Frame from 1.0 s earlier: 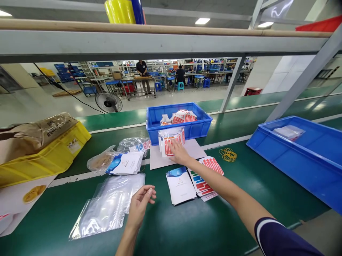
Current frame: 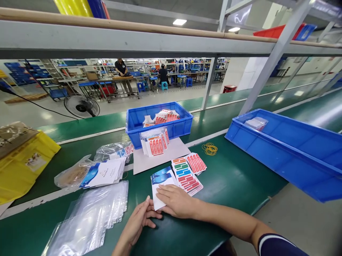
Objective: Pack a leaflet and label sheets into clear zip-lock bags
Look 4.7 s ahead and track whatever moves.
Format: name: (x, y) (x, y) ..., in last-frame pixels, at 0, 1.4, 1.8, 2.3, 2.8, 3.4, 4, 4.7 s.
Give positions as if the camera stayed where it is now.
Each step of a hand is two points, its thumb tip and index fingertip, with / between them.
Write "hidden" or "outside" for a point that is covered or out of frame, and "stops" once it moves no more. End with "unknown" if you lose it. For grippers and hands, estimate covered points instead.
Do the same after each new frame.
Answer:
white and blue leaflet: (164, 188) (152, 197) (171, 199) (172, 200) (173, 200) hidden hidden hidden
multicoloured label sheet: (185, 175) (166, 198) (159, 200) (160, 199) (161, 199) hidden hidden hidden
red label sheet: (196, 163) (196, 163) (193, 164) (195, 162) (197, 163) (151, 229) (151, 242) (148, 214)
clear zip-lock bag: (91, 219) (91, 219) (91, 219) (91, 219) (91, 219) (91, 219) (89, 223) (133, 202)
left hand: (152, 197)/(160, 206) (151, 197)/(155, 190) (158, 204)/(155, 191) (158, 204)/(155, 192) (157, 201)/(156, 192) (148, 237)/(156, 231) (102, 239)/(103, 244) (142, 210)/(140, 219)
right hand: (160, 212)/(156, 196) (165, 176)/(165, 175) (192, 174)/(185, 158) (201, 171)/(195, 164) (201, 163)/(195, 159) (163, 221)/(159, 190) (158, 237)/(161, 241) (150, 207)/(146, 209)

